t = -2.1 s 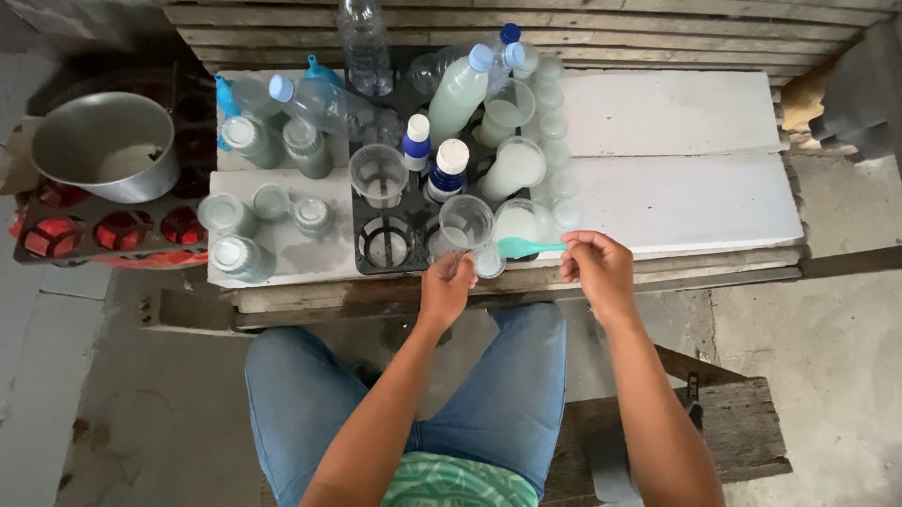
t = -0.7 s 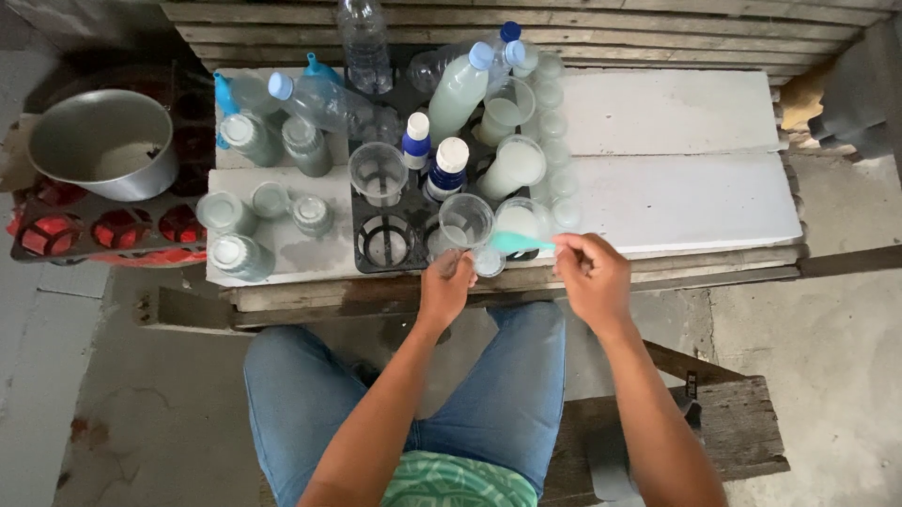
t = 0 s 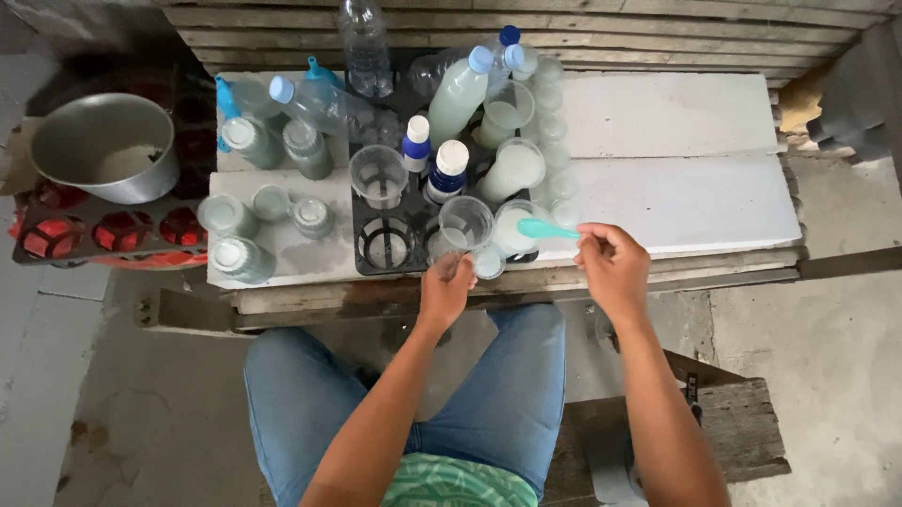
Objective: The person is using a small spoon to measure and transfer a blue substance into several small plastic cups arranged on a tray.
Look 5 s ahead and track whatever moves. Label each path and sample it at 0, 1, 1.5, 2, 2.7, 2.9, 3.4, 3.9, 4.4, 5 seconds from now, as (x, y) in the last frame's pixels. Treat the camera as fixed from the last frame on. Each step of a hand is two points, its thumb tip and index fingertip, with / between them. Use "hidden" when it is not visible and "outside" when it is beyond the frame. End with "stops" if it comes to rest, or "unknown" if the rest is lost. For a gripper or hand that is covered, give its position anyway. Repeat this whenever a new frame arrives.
small teal plastic spoon: (547, 231) (539, 245) (518, 252) (546, 230) (541, 240) (539, 242) (525, 252) (536, 239) (536, 240) (535, 249)
right hand: (585, 242)/(574, 232) (580, 246)/(574, 238) (552, 259)/(540, 251) (583, 238)/(573, 232) (582, 239)/(575, 233) (580, 242)/(574, 235) (563, 254)/(552, 246) (577, 245)/(567, 239) (576, 244)/(566, 236) (573, 252)/(568, 243)

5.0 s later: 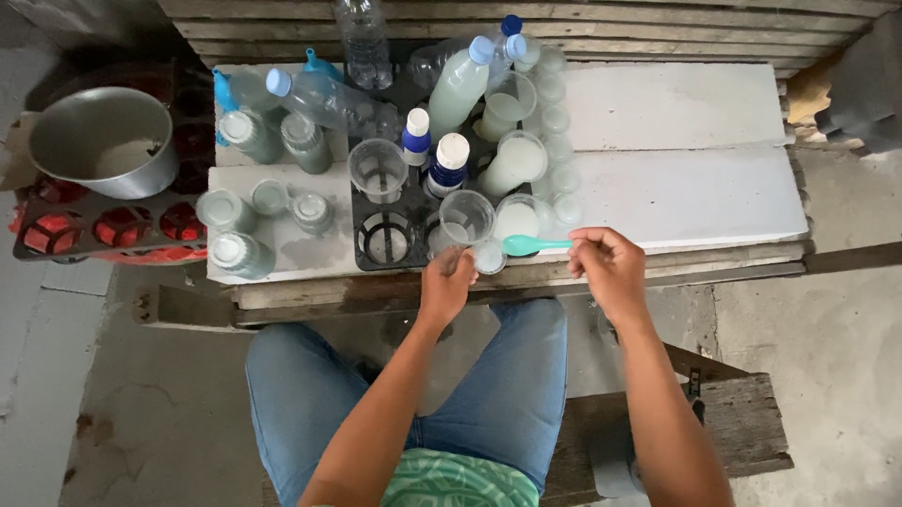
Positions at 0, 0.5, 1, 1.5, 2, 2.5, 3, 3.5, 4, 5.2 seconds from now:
small teal plastic spoon: (536, 245) (522, 249) (541, 233) (541, 238) (523, 249) (544, 228) (542, 236) (523, 248) (546, 226) (527, 250)
right hand: (575, 247)/(569, 238) (560, 255)/(549, 249) (580, 237)/(570, 230) (581, 240)/(577, 232) (562, 256)/(552, 250) (582, 237)/(573, 228) (582, 237)/(577, 231) (562, 254)/(552, 245) (587, 234)/(577, 228) (564, 253)/(557, 244)

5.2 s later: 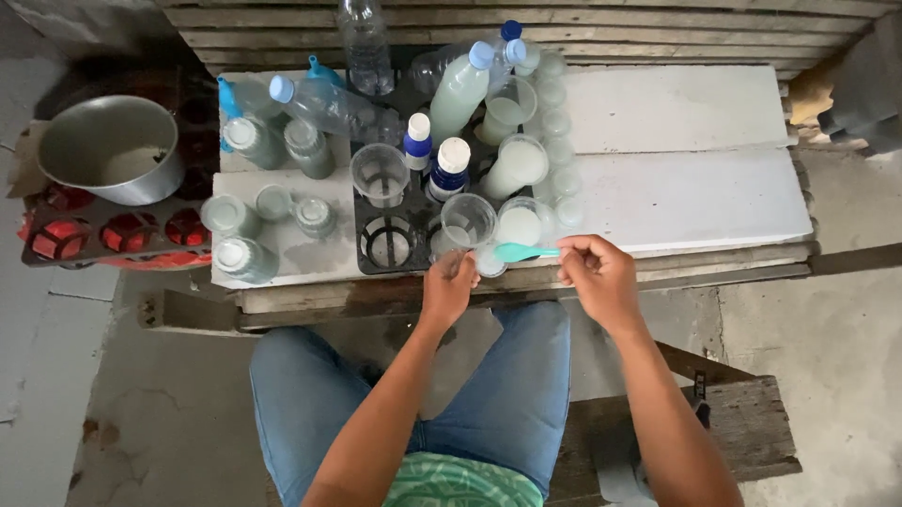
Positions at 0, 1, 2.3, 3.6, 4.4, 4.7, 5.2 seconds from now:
small teal plastic spoon: (527, 252) (536, 237) (547, 230) (525, 247) (543, 230) (538, 239) (541, 247)
right hand: (564, 255)/(557, 247) (576, 239)/(571, 231) (588, 240)/(579, 231) (564, 251)/(554, 244) (581, 238)/(573, 231) (575, 240)/(570, 234) (582, 244)/(579, 241)

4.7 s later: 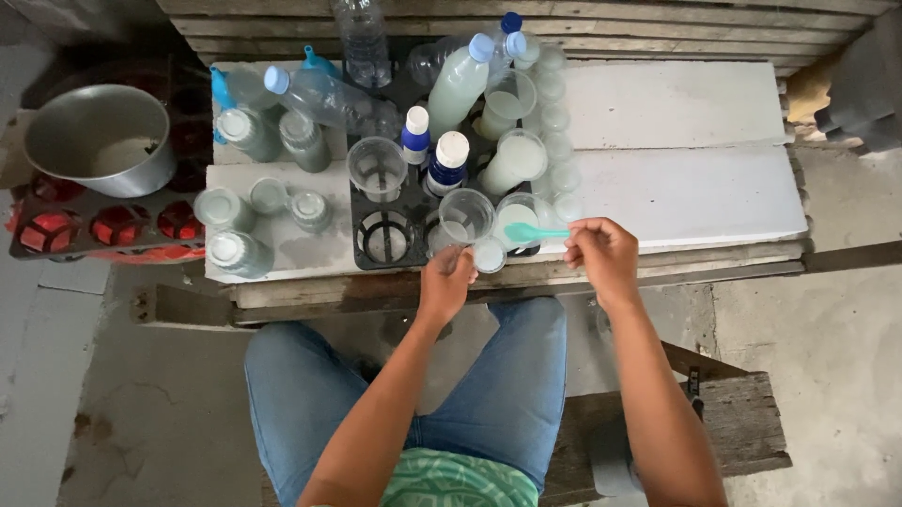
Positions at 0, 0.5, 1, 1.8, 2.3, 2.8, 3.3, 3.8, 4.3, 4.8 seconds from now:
small teal plastic spoon: (537, 234) (540, 242) (518, 249) (538, 229) (541, 236) (533, 245) (518, 250) (550, 222) (532, 229) (534, 242)
right hand: (574, 235)/(570, 229) (581, 240)/(579, 236) (556, 255)/(546, 247) (575, 236)/(568, 229) (581, 236)/(578, 232) (573, 247)/(569, 240) (554, 260)/(544, 254) (586, 234)/(584, 226) (569, 233)/(564, 228) (575, 241)/(573, 238)

